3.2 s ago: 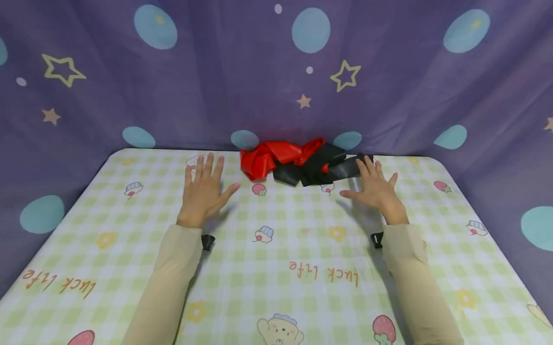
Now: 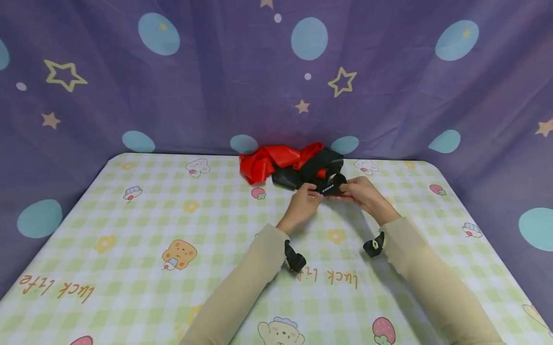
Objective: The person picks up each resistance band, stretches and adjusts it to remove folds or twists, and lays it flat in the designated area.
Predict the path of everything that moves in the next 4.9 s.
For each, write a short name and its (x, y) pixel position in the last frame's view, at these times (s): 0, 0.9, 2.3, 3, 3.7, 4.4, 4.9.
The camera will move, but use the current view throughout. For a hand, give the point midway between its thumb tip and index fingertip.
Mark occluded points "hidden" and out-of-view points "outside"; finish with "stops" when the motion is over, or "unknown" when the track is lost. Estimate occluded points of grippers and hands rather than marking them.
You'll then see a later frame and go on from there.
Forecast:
black resistance band: (331, 185) (328, 190) (334, 177) (334, 169) (336, 160) (329, 155) (314, 150)
left hand: (313, 191) (312, 186) (322, 162) (329, 146) (338, 129) (334, 116) (308, 103)
right hand: (331, 188) (328, 204) (322, 180) (321, 183) (317, 180) (305, 188) (299, 198)

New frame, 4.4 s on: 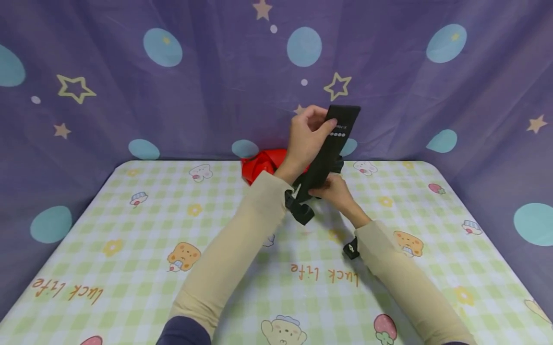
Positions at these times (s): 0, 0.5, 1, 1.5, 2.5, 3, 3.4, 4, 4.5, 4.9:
black resistance band: (327, 156) (311, 152) (297, 151) (287, 160) (283, 181) (276, 192) (272, 201) (261, 208) (247, 215) (231, 228)
left hand: (328, 119) (303, 107) (275, 98) (245, 108) (216, 160) (215, 196) (219, 220) (220, 257) (213, 281) (204, 295)
right hand: (305, 189) (300, 199) (300, 208) (313, 212) (329, 192) (325, 172) (311, 165) (283, 157) (251, 161) (227, 170)

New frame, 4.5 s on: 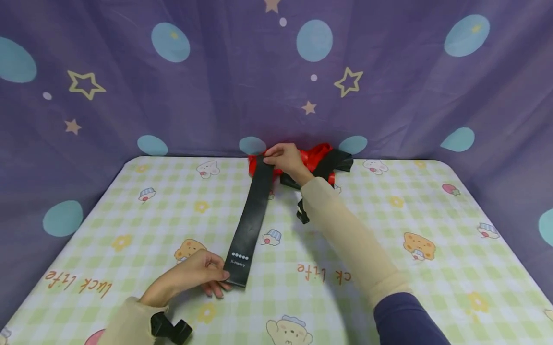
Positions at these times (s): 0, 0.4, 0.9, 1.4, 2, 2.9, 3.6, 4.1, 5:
black resistance band: (253, 214) (238, 223) (234, 234) (227, 235) (220, 238) (220, 224) stops
left hand: (218, 279) (209, 293) (206, 299) (199, 299) (191, 303) (188, 281) (213, 243) (236, 210) (270, 183)
right hand: (259, 158) (234, 167) (239, 180) (240, 184) (229, 185) (244, 182) (274, 172) (293, 176) (302, 184)

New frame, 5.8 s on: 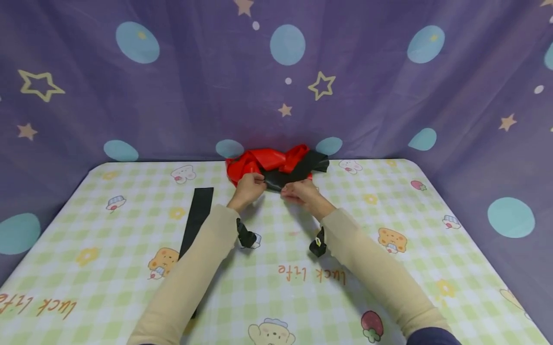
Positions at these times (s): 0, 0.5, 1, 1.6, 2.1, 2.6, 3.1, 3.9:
black resistance band: (279, 178) (278, 176) (280, 174) (281, 177) (279, 179) (275, 187) (275, 191) (282, 201)
left hand: (258, 181) (257, 174) (264, 172) (265, 166) (264, 163) (262, 170) (266, 195) (272, 231)
right hand: (279, 188) (282, 178) (281, 175) (282, 169) (276, 176) (275, 175) (276, 168) (275, 172)

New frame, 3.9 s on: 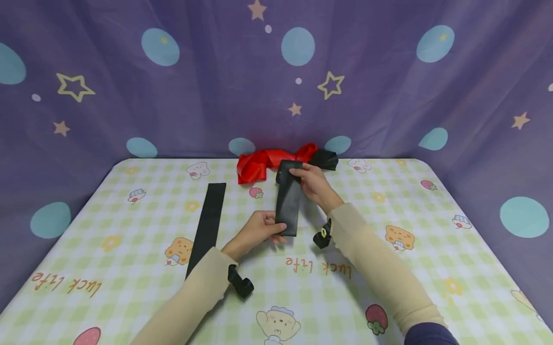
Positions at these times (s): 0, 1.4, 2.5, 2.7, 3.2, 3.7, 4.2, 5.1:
black resistance band: (289, 193) (295, 205) (277, 198) (276, 198) (278, 198) (278, 197) (274, 193) (259, 214)
left hand: (281, 224) (259, 242) (219, 210) (216, 206) (217, 205) (219, 207) (214, 208) (208, 183)
right hand: (284, 169) (315, 161) (328, 173) (325, 175) (329, 176) (327, 178) (325, 182) (303, 229)

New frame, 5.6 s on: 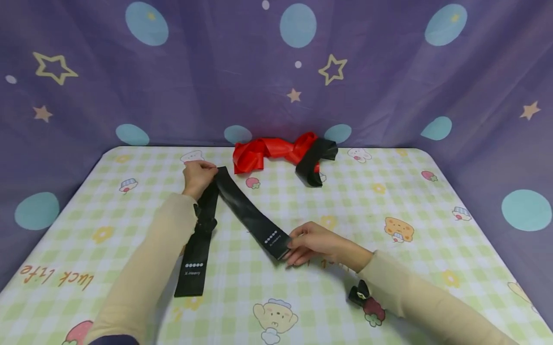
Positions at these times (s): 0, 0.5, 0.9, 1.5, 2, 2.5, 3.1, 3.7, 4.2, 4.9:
black resistance band: (249, 213) (245, 213) (244, 217) (239, 223) (231, 228) stops
left hand: (209, 168) (213, 167) (220, 166) (230, 168) (227, 170) (223, 169) (221, 172) (224, 154) (235, 149) (240, 150)
right hand: (281, 247) (266, 253) (260, 264) (243, 278) (228, 286) (229, 285) (227, 288) (236, 288) (241, 286) (247, 255)

